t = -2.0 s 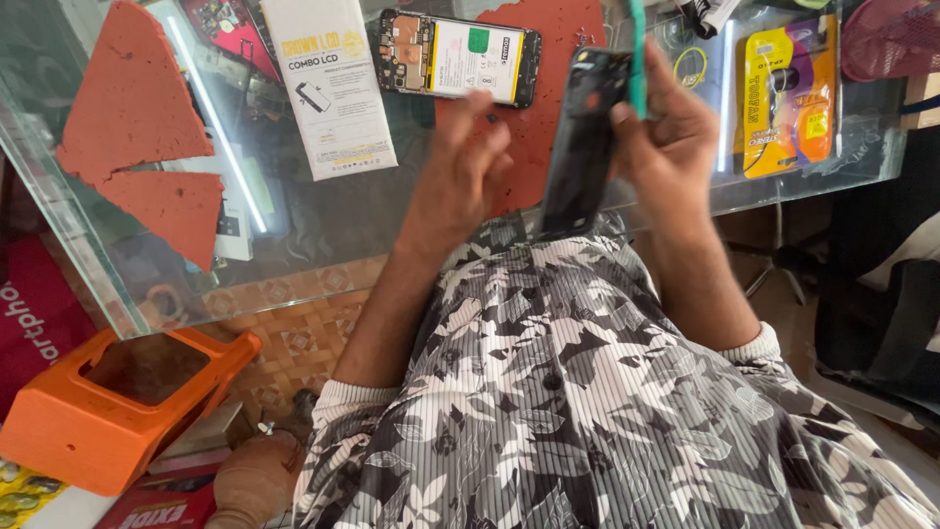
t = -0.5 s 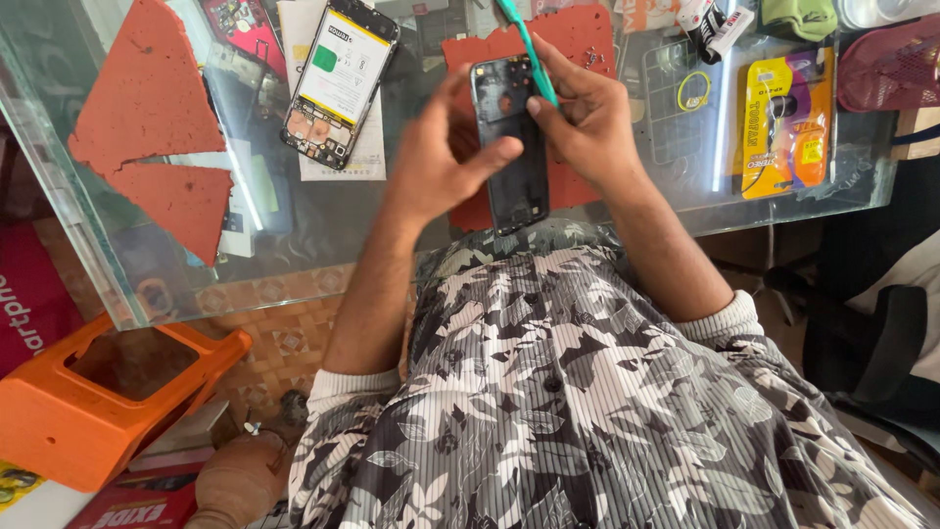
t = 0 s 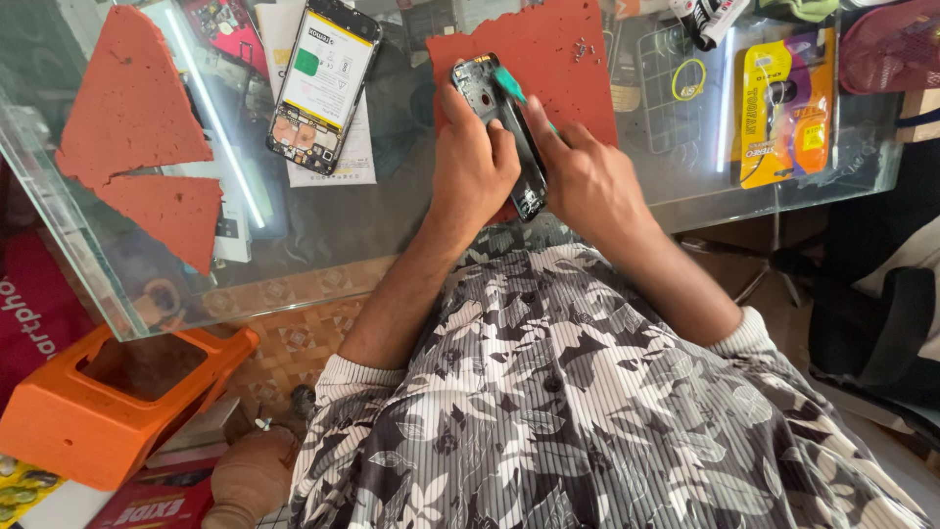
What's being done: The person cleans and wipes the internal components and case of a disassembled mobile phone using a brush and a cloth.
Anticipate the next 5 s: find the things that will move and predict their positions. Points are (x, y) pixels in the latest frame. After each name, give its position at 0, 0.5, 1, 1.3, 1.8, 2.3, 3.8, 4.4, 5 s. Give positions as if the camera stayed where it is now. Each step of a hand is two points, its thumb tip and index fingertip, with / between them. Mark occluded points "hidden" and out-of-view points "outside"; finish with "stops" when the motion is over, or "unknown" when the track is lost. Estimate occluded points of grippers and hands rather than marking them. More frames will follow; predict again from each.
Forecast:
black phone back cover: (502, 135) (502, 132) (506, 132) (503, 132) (504, 122) (504, 127) (507, 124) (507, 123) (461, 163)
teal toothbrush: (540, 121) (542, 118) (546, 116) (596, 210) (563, 226) (573, 199) (554, 100) (539, 93) (541, 118)
left hand: (494, 122)/(457, 73) (492, 121)/(450, 68) (493, 119)/(460, 64) (492, 118)/(470, 88) (489, 116)/(457, 66) (488, 117)/(452, 66) (493, 120)/(469, 64) (494, 119)/(463, 59) (450, 145)/(466, 102)
right hand: (557, 164)/(535, 96) (561, 166)/(536, 96) (554, 175)/(536, 99) (621, 251)/(582, 190) (592, 253)/(559, 201) (586, 237)/(555, 189) (568, 137)/(548, 78) (555, 130)/(529, 72) (560, 147)/(517, 105)

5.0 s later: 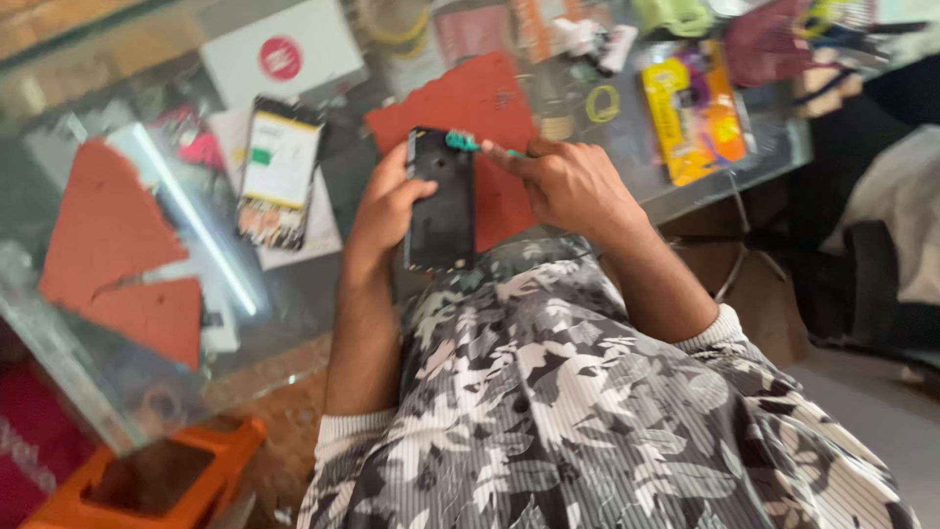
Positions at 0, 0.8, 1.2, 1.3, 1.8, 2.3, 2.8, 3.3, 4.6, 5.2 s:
black phone back cover: (441, 200) (474, 184) (464, 178) (465, 174) (467, 177) (474, 176) (477, 176) (475, 174) (500, 134) (506, 135)
teal toothbrush: (505, 153) (541, 132) (541, 135) (532, 125) (529, 128) (536, 126) (542, 130) (539, 125) (544, 136) (551, 161)
left hand: (429, 185)/(439, 144) (475, 158)/(497, 139) (467, 156)/(490, 137) (467, 152)/(490, 132) (467, 152)/(491, 130) (471, 154)/(492, 138) (478, 155)/(499, 136) (476, 151)/(494, 136) (494, 99)/(481, 85) (498, 101)/(485, 77)
right hand: (527, 176)/(482, 143) (556, 170)/(519, 117) (556, 168)/(520, 116) (548, 164)/(510, 106) (545, 163)/(507, 111) (553, 158)/(518, 108) (556, 160)/(524, 110) (554, 162)/(520, 107) (540, 183)/(539, 106) (548, 209)/(548, 133)

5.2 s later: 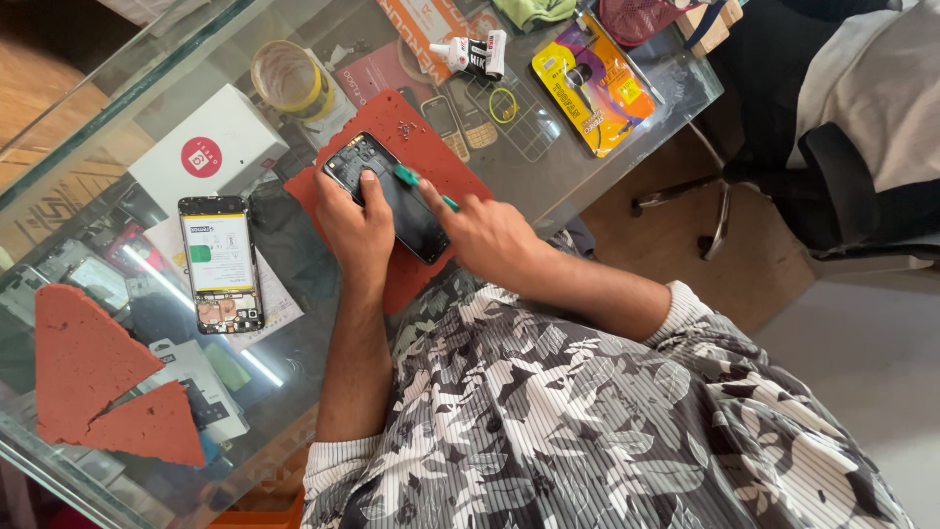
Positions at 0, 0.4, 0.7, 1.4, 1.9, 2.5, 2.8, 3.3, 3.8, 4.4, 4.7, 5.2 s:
black phone back cover: (389, 197) (391, 200) (395, 194) (395, 193) (395, 192) (373, 224) (385, 236) (391, 238) (394, 243) (423, 239) (409, 241) (364, 253)
teal toothbrush: (444, 200) (432, 185) (447, 197) (474, 220) (498, 240) (442, 206) (460, 200) (463, 205) (492, 224) (497, 219) (491, 197) (460, 149)
left hand: (366, 172)/(345, 157) (370, 173)/(335, 153) (368, 169)/(349, 160) (366, 168)/(352, 160) (367, 167)/(351, 157) (373, 237)/(310, 229) (414, 251)/(333, 229) (428, 252)/(344, 240) (433, 252)/(353, 244) (460, 276)/(410, 277) (457, 270)/(401, 255) (345, 238)/(326, 222)
right hand: (463, 242)/(427, 178) (453, 229)/(417, 162) (477, 232)/(435, 178) (502, 257)/(459, 201) (529, 269)/(480, 218) (467, 236)/(424, 189) (485, 228)/(447, 184) (494, 240)/(451, 186) (528, 249)/(478, 205) (518, 247)/(479, 197) (512, 231)/(479, 187) (487, 176)/(464, 130)

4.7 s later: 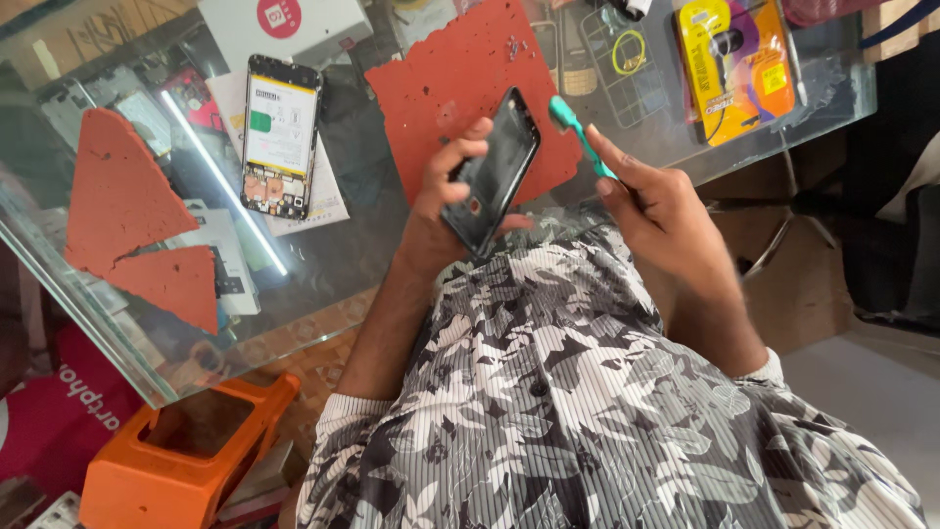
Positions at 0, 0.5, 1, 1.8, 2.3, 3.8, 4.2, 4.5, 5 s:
black phone back cover: (491, 172) (430, 171) (449, 149) (431, 146) (438, 151) (424, 195) (369, 194) stops
teal toothbrush: (593, 154) (576, 92) (480, 144) (500, 220) (483, 215) (690, 37) (690, 37) (690, 37) (684, 9)
small black plastic motherboard cover: hidden hidden hidden hidden hidden hidden hidden (543, 50) (489, 114)
left hand: (525, 219)/(484, 183) (420, 147)/(404, 124) (412, 136)/(419, 105) (355, 136)/(376, 132) (363, 137)/(393, 122) (395, 150)/(378, 113) (469, 163)/(406, 113) (432, 168)/(419, 125) (507, 160)/(452, 87)
right hand: (597, 198)/(581, 140) (589, 132)/(588, 72) (523, 171)/(491, 124) (539, 235)/(494, 201) (527, 235)/(481, 202) unknown

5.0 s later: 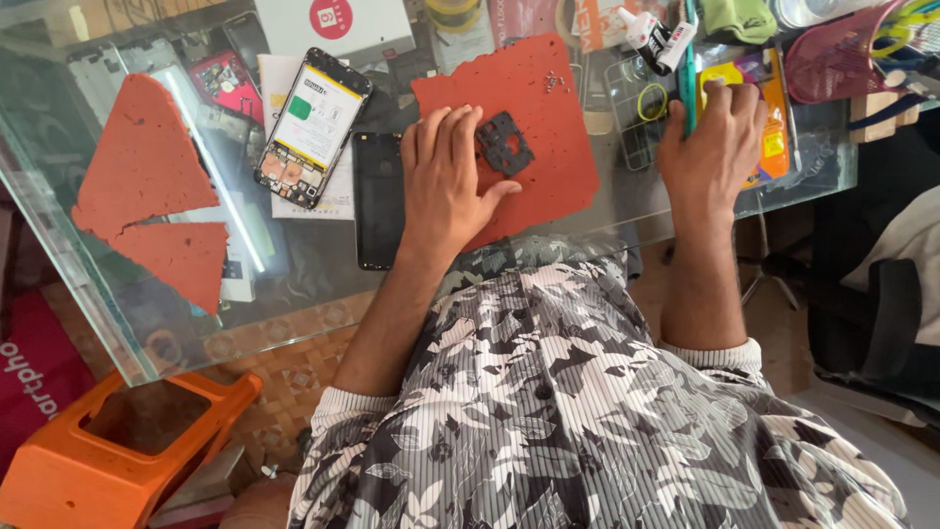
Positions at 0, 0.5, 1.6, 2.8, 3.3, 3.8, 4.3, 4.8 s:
teal toothbrush: (687, 76) (730, 72) (524, 158) (566, 179) (630, 114) stops
small black plastic motherboard cover: (504, 143) (498, 146) (494, 144) (499, 143) (496, 145) (494, 146) (465, 141) (485, 138)
clear spray bottle: (811, 7) (811, 7) hidden hidden hidden (834, 40) (585, 225) (547, 197)
left hand: (514, 187)/(474, 113) (504, 186)/(468, 111) (501, 180)/(462, 104) (500, 179)/(471, 108) (499, 175)/(473, 124) (496, 174)/(472, 127) (456, 152)/(455, 112) (456, 156)/(467, 106)
right hand: (681, 112)/(705, 92) (715, 122)/(730, 91) (539, 192)/(512, 140) (585, 212)/(554, 168) (857, 41)/(907, 1) (907, 28)/outside (582, 216)/(595, 95) (521, 203)/(516, 119)

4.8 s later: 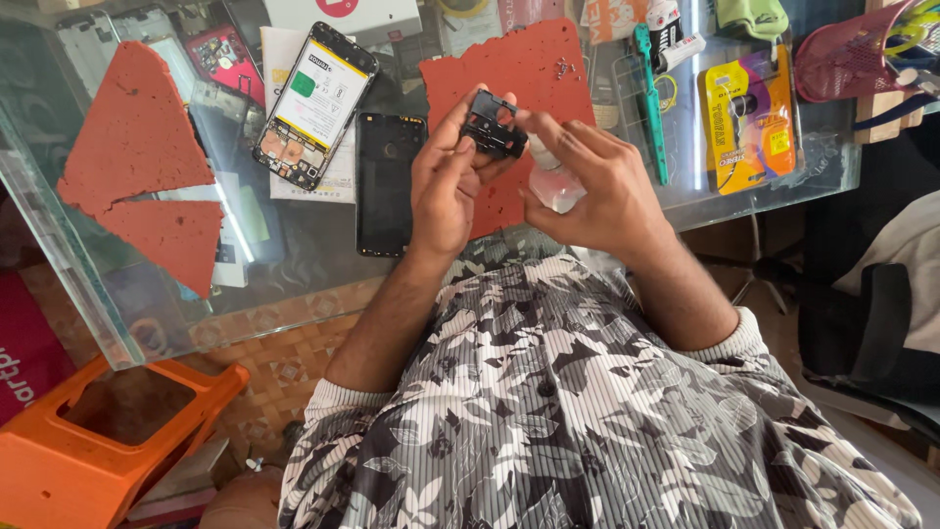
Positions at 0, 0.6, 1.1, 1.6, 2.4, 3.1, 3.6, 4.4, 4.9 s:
teal toothbrush: (651, 106) (651, 106) (651, 106) (651, 106) (651, 106) (651, 106) (651, 106) (640, 90) (610, 122)
small black plastic motherboard cover: (495, 123) (510, 143) (500, 133) (503, 136) (516, 129) (509, 125) (496, 146) (496, 137) (496, 132)
clear spray bottle: (560, 184) (568, 176) (573, 178) (579, 178) (570, 179) (586, 187) hidden hidden hidden
left hand: (465, 140)/(478, 89) (495, 151)/(486, 99) (485, 145)/(469, 91) (492, 153)/(495, 131) (494, 160)/(483, 108) (485, 155)/(473, 107) (491, 160)/(485, 119) (503, 171)/(474, 118) (497, 159)/(464, 112)
right hand: (530, 190)/(530, 102) (539, 187)/(541, 104) (543, 189)/(545, 108) (548, 189)/(556, 99) (540, 185)/(540, 107) (556, 189)/(566, 108) unknown

